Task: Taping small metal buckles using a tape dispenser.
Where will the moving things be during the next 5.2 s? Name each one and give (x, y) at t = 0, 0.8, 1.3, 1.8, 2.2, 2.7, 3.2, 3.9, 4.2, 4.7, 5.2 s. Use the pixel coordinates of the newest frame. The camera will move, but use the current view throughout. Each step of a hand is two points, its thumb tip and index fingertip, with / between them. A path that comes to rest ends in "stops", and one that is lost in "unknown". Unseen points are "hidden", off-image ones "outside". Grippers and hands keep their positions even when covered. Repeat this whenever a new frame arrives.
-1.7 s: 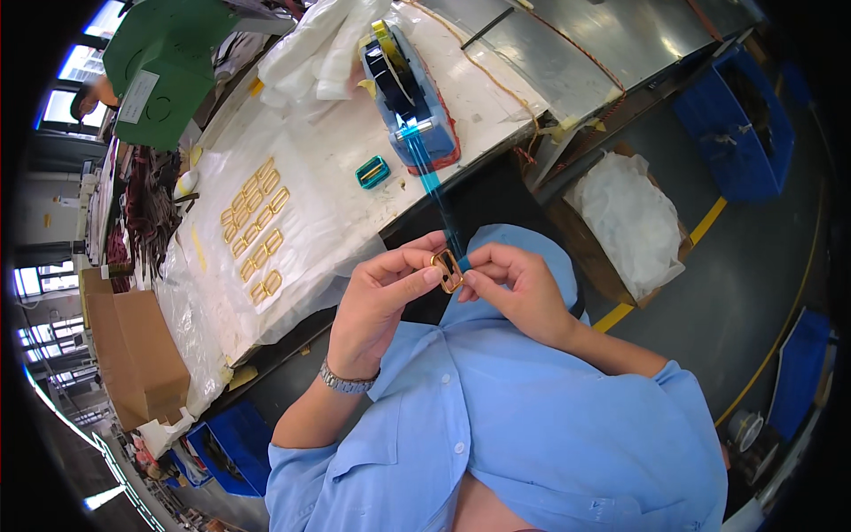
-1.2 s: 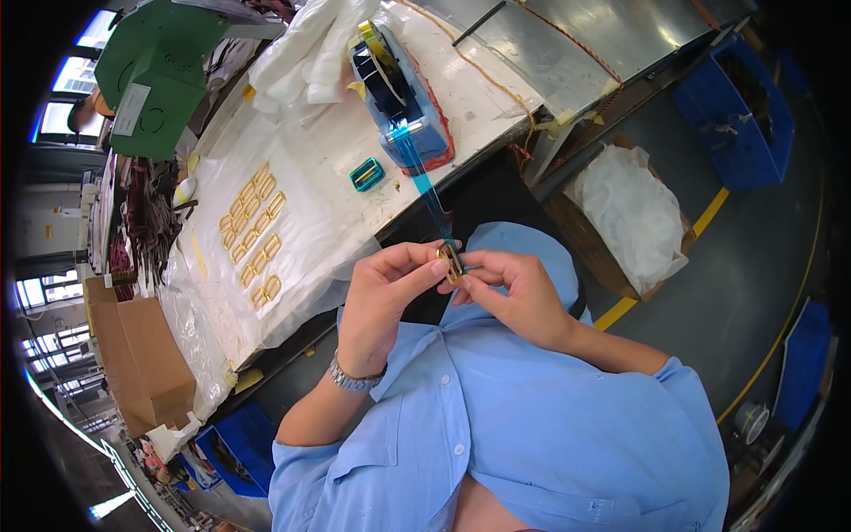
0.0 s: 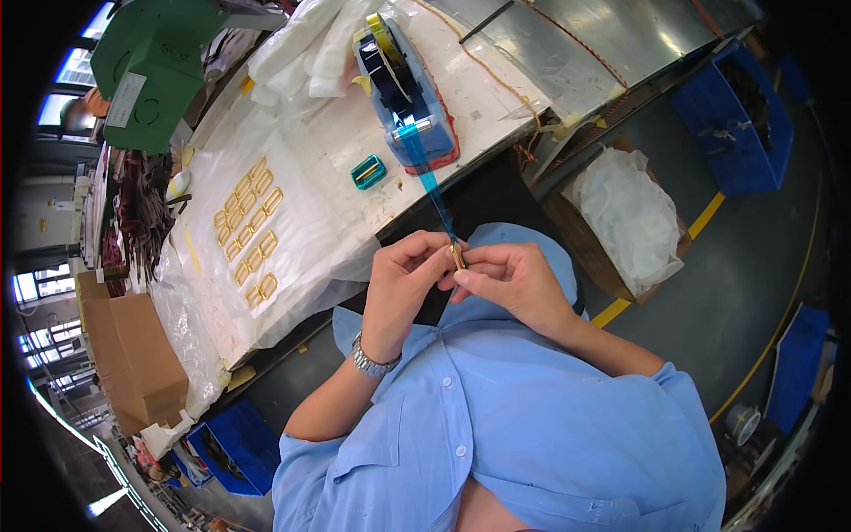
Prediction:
gold metal buckle: (457, 257) (449, 240) (444, 225) (443, 219) (434, 206) (424, 197) (425, 181) (416, 170) (436, 185) (440, 242) (407, 233)
blue tape strip: (435, 197) (430, 187) (432, 185) (429, 180) (424, 169) (417, 157) (418, 154) (415, 152) hidden hidden hidden
left hand: (451, 252)/(460, 249) (444, 237)/(459, 246) (436, 228)/(445, 236) (438, 246)/(441, 230) (431, 202)/(432, 215) (423, 190)/(414, 213) (422, 220)/(413, 188) (410, 192)/(407, 161) (426, 207)/(430, 183) (431, 259)/(427, 227) (410, 254)/(407, 220)
right hand: (463, 276)/(448, 265) (458, 266)/(454, 207) (441, 250)/(434, 208) (440, 243)/(431, 217) (439, 230)/(425, 219) (427, 229)/(407, 177) (421, 205)/(407, 177) (413, 178)/(403, 165) (433, 194)/(429, 191) (451, 264)/(439, 226) (428, 252)/(406, 193)

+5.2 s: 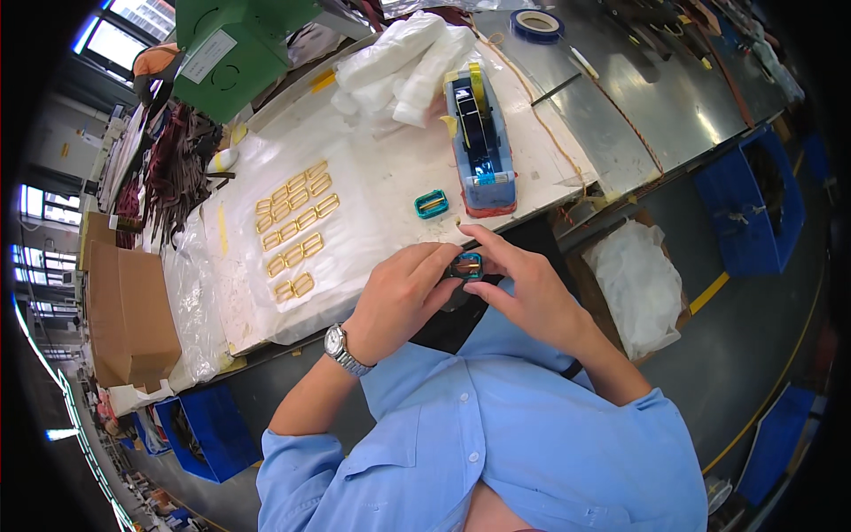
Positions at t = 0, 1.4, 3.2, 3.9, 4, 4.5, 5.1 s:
gold metal buckle: (465, 267) (440, 199) stops
gold metal buckle: (312, 245) (312, 245) (484, 285) (486, 279) (487, 278) (490, 274) (488, 263)
left hand: (456, 286)/(463, 255) (473, 128)/(472, 94) (478, 287)/(483, 284) (482, 276)/(489, 276) (480, 272)/(490, 269) (490, 265)/(498, 274) (481, 259)/(490, 271)
right hand: (473, 287)/(466, 231) (502, 280)/(500, 286) (497, 298)/(487, 273) (505, 283)/(482, 285) (505, 282)/(483, 283) (510, 281)/(485, 284) (494, 275)/(497, 233)

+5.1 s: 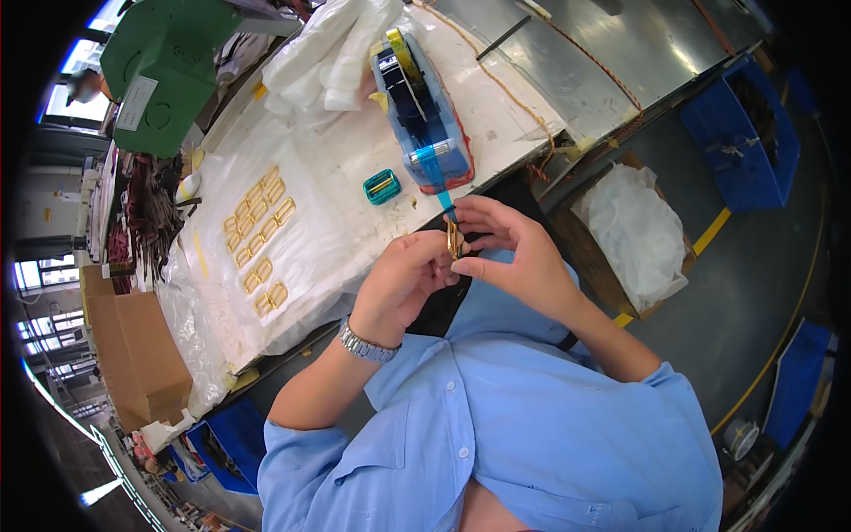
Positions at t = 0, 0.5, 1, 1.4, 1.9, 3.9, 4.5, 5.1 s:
gold metal buckle: (455, 241) (453, 224) (443, 207) (438, 200) (432, 186) (378, 182) stops
blue tape strip: (443, 194) (440, 187) (436, 179) (429, 171) hidden hidden (423, 132) (449, 216)
left hand: (446, 238)/(459, 249) (444, 253)/(436, 233) (441, 221)/(437, 219) (431, 191)/(431, 212) (417, 168)/(418, 197) (381, 200)/(374, 174) (408, 115)/(412, 92) (387, 104)/(387, 77)
right hand: (460, 255)/(458, 208) (453, 250)/(443, 207) (453, 236)/(438, 216) (440, 232)/(424, 180) (428, 209)/(423, 184) (486, 188)/(473, 176) (423, 136)/(429, 143) (466, 272)/(464, 280)

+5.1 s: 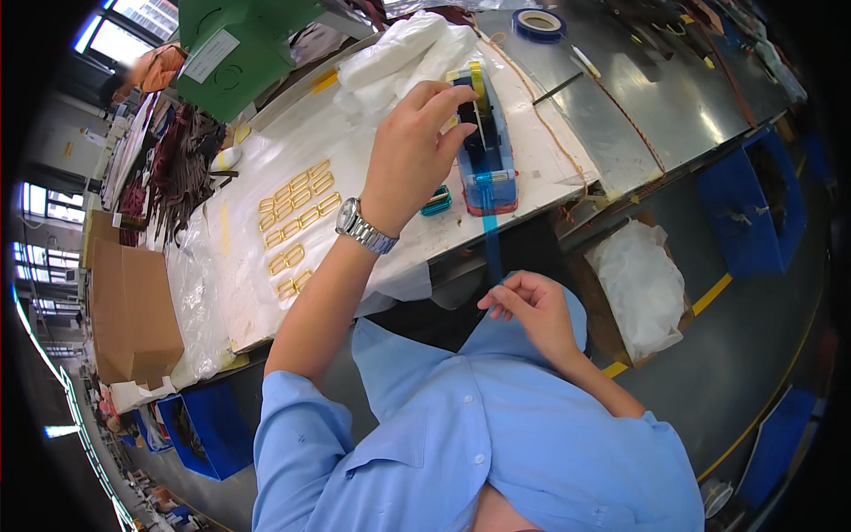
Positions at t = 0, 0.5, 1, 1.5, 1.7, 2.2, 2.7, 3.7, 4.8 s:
gold metal buckle: (303, 281) (313, 274) (317, 247) (490, 292) (492, 291) (497, 285) (496, 286) (494, 263) (490, 232)
blue tape strip: (491, 237) (509, 235) (495, 244) (488, 236) (488, 233) (488, 227) (487, 226) (485, 217) (485, 199)
left hand: (465, 123)/(471, 100) (315, 282)/(310, 281) (311, 256)/(311, 256) (482, 298)/(486, 293) (481, 296)/(486, 293) (492, 286)/(497, 283) (487, 274)/(495, 269) (485, 259)/(494, 259) (486, 224)/(476, 238)
right hand: (497, 291)/(493, 298) (513, 291)/(503, 292) (504, 299)/(492, 295) (501, 307)/(488, 288) (499, 308)/(485, 289) (513, 283)/(485, 290) (510, 285)/(487, 294) (489, 290)/(486, 240) (490, 266)/(482, 244)

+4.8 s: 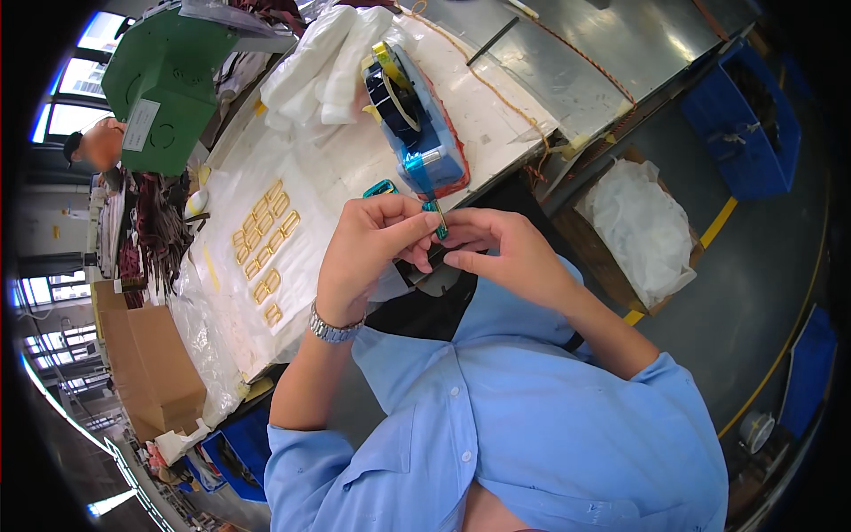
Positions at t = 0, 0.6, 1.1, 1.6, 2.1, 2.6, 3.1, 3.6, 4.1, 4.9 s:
gold metal buckle: (436, 221) (427, 203) (423, 203) (448, 223) (437, 271) (382, 196) (382, 193) (380, 190) (385, 188) (377, 190)
blue tape strip: (425, 186) (417, 174) (417, 173) hidden hidden hidden hidden hidden hidden (426, 154)
left hand: (432, 213)/(427, 229) (414, 195)/(412, 206) (421, 223)/(417, 188) (446, 246)/(444, 213) (428, 288)/(427, 254) (382, 212)/(372, 189) (384, 208)/(371, 183) (382, 204)/(372, 183) (394, 208)/(380, 175) (376, 178)/(367, 147)
right hand: (449, 255)/(440, 232) (428, 225)/(419, 188) (420, 208)/(415, 195) (449, 235)/(445, 220) (453, 288)/(434, 252) (461, 233)/(446, 188) (470, 188)/(456, 157) (473, 187)/(459, 159) (474, 178)/(458, 151) (422, 155)/(438, 153)

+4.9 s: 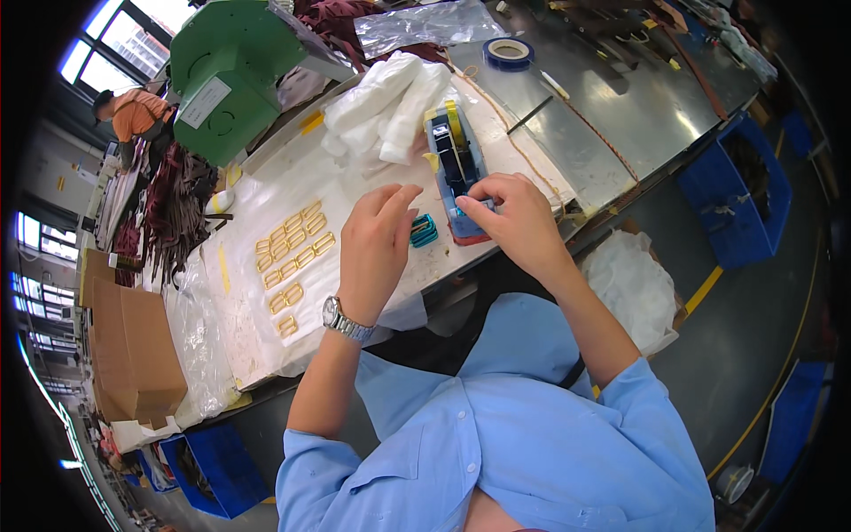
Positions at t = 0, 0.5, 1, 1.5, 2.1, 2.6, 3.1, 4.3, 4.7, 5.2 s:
gold metal buckle: (286, 326) (286, 326) (286, 325) (286, 324) (304, 301) (481, 305) (482, 301) (480, 291) (483, 284) (484, 272)
blue tape strip: (465, 205) (487, 255) (483, 260) (492, 255) (479, 263) (472, 254) (470, 252) (472, 248) (472, 245) (472, 238)
left hand: (419, 217)/(418, 188) (453, 164)/(445, 130) (365, 187)/(356, 160) (294, 332)/(289, 334) (293, 302)/(297, 305) (472, 306)/(474, 305) (473, 296)/(477, 297) (473, 284)/(485, 294) (474, 285)/(483, 294) (472, 295)/(473, 293)
right hand: (463, 205)/(474, 205) (498, 308)/(496, 311) (495, 314)/(494, 321) (500, 306)/(490, 298) (493, 315)/(481, 306) (490, 320)/(483, 299) (489, 319)/(476, 303) (495, 303)/(474, 307) (482, 304)/(483, 270) (480, 294)/(478, 257)

